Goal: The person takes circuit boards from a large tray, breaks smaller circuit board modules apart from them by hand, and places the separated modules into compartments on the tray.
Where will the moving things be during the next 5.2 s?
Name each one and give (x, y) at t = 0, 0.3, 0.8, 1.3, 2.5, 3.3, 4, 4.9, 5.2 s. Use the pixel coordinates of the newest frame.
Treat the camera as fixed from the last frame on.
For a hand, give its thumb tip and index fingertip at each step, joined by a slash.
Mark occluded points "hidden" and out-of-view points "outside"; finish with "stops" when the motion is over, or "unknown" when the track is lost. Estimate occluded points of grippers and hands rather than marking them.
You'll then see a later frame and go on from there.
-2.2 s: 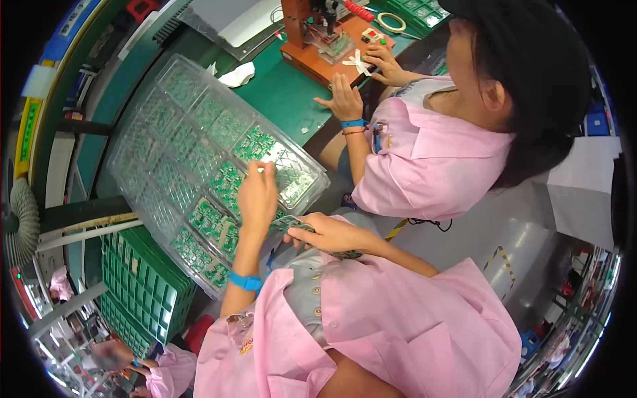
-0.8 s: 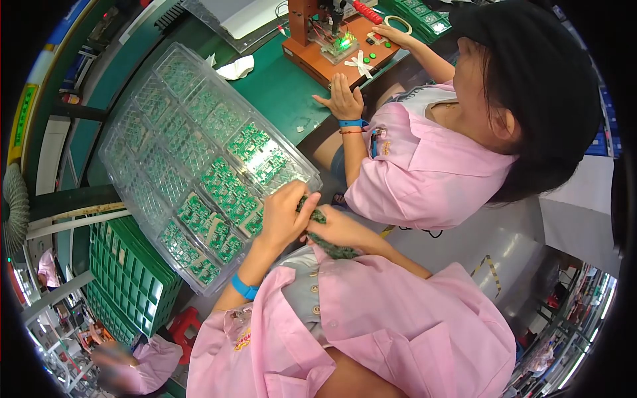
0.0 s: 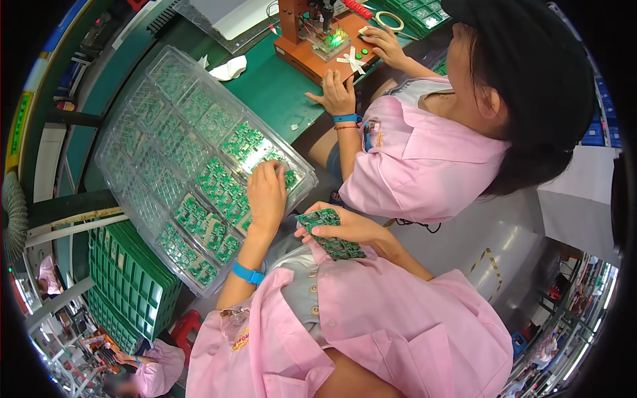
green circuit board section: (331, 234) (334, 232) (321, 222) (306, 239) (243, 171) (190, 137) stops
small green circuit board module: hidden hidden hidden hidden (210, 232) (182, 192) (223, 181) (201, 240) (198, 232)
small green circuit board module: hidden hidden hidden hidden hidden hidden hidden (260, 262) (276, 256)
left hand: (283, 171)/(276, 163) (284, 189)/(278, 174) (275, 180)/(263, 160) (296, 199)/(291, 214) (187, 211)/(200, 233) (161, 183)/(183, 194) (201, 167)/(222, 183) (188, 223)/(200, 225) (192, 224)/(198, 212)
right hand: (316, 234)/(306, 219) (321, 229)/(310, 217) (321, 232)/(312, 231) (301, 244)/(295, 245) (226, 162)/(224, 152) (176, 194)/(176, 180) (225, 179)/(232, 174) (249, 244)/(247, 243) (268, 242)/(263, 237)

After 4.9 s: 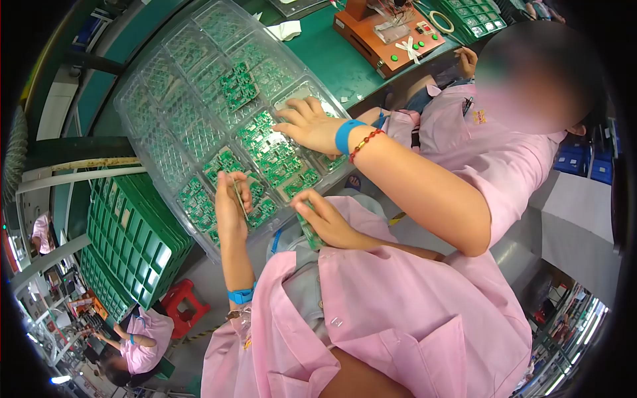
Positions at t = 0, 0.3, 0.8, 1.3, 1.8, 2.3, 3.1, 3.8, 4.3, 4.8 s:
green circuit board section: (238, 86) (238, 86) (238, 86) (238, 86) (238, 86) (238, 86) (238, 86) (230, 92) (235, 99) (265, 103)
small green circuit board module: (240, 197) (238, 188) (237, 178) (230, 178) (215, 179) (218, 161) hidden hidden hidden hidden
small green circuit board module: (310, 229) (324, 224) (313, 225) (288, 208) (269, 93) (290, 104) (302, 91) hidden hidden hidden
left hand: (227, 176)/(242, 180) (232, 178)/(241, 166) (234, 179)/(236, 156) (226, 179)/(230, 153) (210, 182)/(211, 158) (217, 174)/(214, 146) (312, 120)/(310, 101) (224, 115)/(206, 99) (226, 100)/(221, 85) (261, 114)/(248, 97)
right hand: (298, 208)/(295, 207) (317, 210)/(310, 203) (316, 215)/(312, 204) (297, 198)/(298, 184) (268, 92)/(269, 78) (304, 90)/(314, 88) (341, 118)/(339, 105) (242, 88)/(252, 75) (261, 102)/(262, 77) (260, 98)/(263, 71)

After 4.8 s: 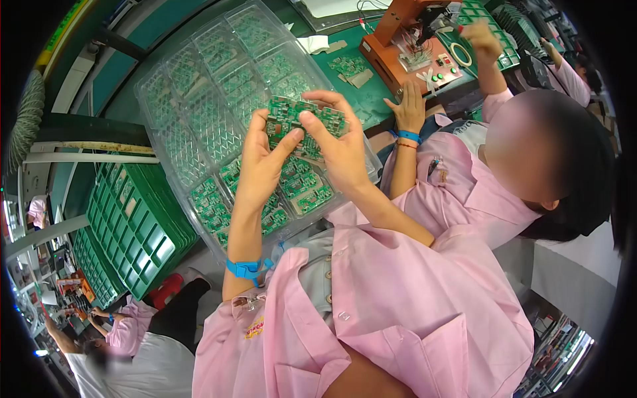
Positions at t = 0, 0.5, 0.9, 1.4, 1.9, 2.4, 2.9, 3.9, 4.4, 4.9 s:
green circuit board section: (304, 124) (321, 132) (326, 169) (382, 174) (368, 153) (365, 163) (377, 177) (362, 172) (346, 163) (346, 159)
small green circuit board module: hidden hidden hidden (342, 132) (330, 130) (330, 130) (330, 130) (330, 130) hidden hidden
left hand: (296, 132)/(285, 113) (300, 119)/(295, 127) (293, 131)/(307, 156) (347, 130)/(343, 126) (364, 136)/(362, 142) (350, 135)/(356, 161) (356, 149)/(345, 145) (338, 164)/(338, 148) (336, 156)/(337, 147) (333, 163)/(333, 149)
right hand: (301, 120)/(306, 93) (310, 135)/(316, 110) (313, 166)/(319, 158) (382, 155)/(381, 157) (369, 135)/(372, 142) (370, 146)/(369, 155) (389, 152)/(376, 161) (363, 159)/(368, 153) (351, 166)/(365, 154) (347, 161)/(357, 145)

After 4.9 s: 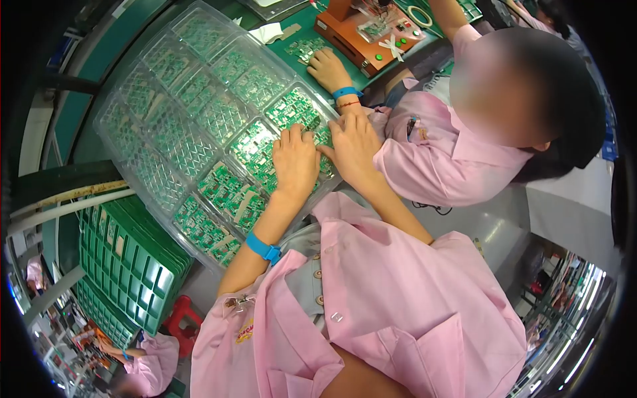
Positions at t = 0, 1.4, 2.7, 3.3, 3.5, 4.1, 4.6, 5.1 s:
large circuit board panel: hidden hidden hidden hidden hidden hidden (96, 189) (400, 269)
left hand: (312, 151)/(308, 137) (316, 150)/(313, 131) (173, 258)/(176, 252) (360, 50)/(353, 46) (319, 58)/(311, 53) (178, 235)/(172, 230) (136, 304)/(102, 237) (353, 244)/(332, 183)
right hand: (326, 146)/(333, 127) (340, 150)/(340, 135) unknown

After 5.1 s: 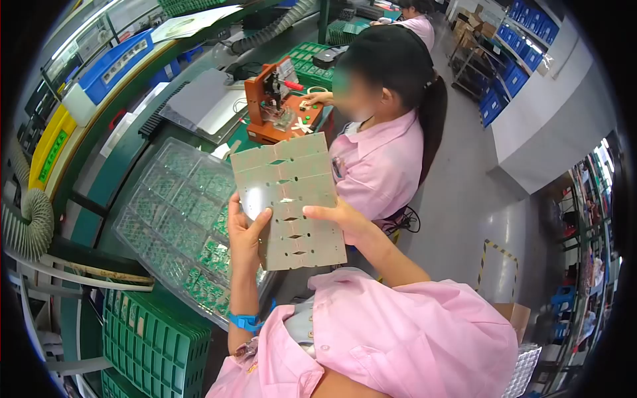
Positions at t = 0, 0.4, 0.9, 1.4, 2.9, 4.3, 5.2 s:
large circuit board panel: (289, 202) (309, 179) (307, 230) (315, 197) (353, 220) (247, 266) (204, 295)
left hand: (269, 212)/(248, 188) (298, 197)/(279, 176) (292, 204)/(285, 196) (262, 216)/(281, 216) (286, 203)/(280, 213) (236, 260)/(227, 259) (168, 256)/(168, 264)
right hand: (307, 213)/(297, 194) (320, 194)/(317, 178) (293, 241)/(289, 240) (287, 214)/(290, 179) (333, 225)/(320, 227) (236, 272)/(217, 253) (209, 295)/(213, 304)

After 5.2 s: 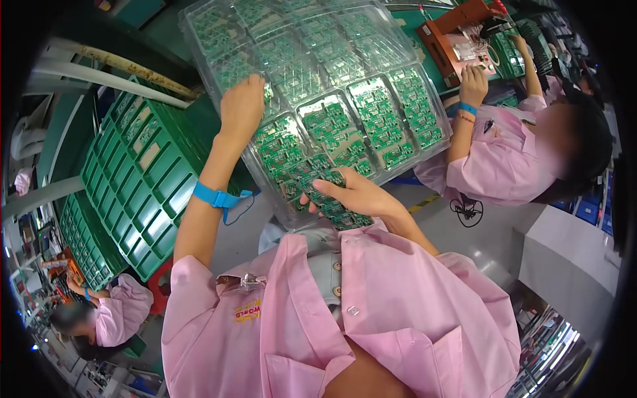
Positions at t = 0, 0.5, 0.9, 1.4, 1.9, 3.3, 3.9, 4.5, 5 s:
large circuit board panel: (330, 195) (328, 162) (295, 163) (318, 175) (299, 145) (298, 154) (293, 130) (283, 127) (310, 133)
left hand: (261, 84)/(251, 92) (265, 94)/(262, 88) (278, 108)/(271, 138) (261, 87)/(260, 84) (296, 118)/(294, 118) (252, 75)/(250, 70) (296, 108)/(293, 113) (274, 61)/(270, 94) (252, 59)/(245, 63)
right hand: (317, 185)/(311, 197) (313, 153)/(305, 164) (283, 163)/(285, 167) (299, 163)/(292, 170) (276, 145)/(283, 126) (293, 155)/(292, 165) (280, 147)/(276, 118) (288, 139)/(278, 85) (306, 140)/(304, 87)

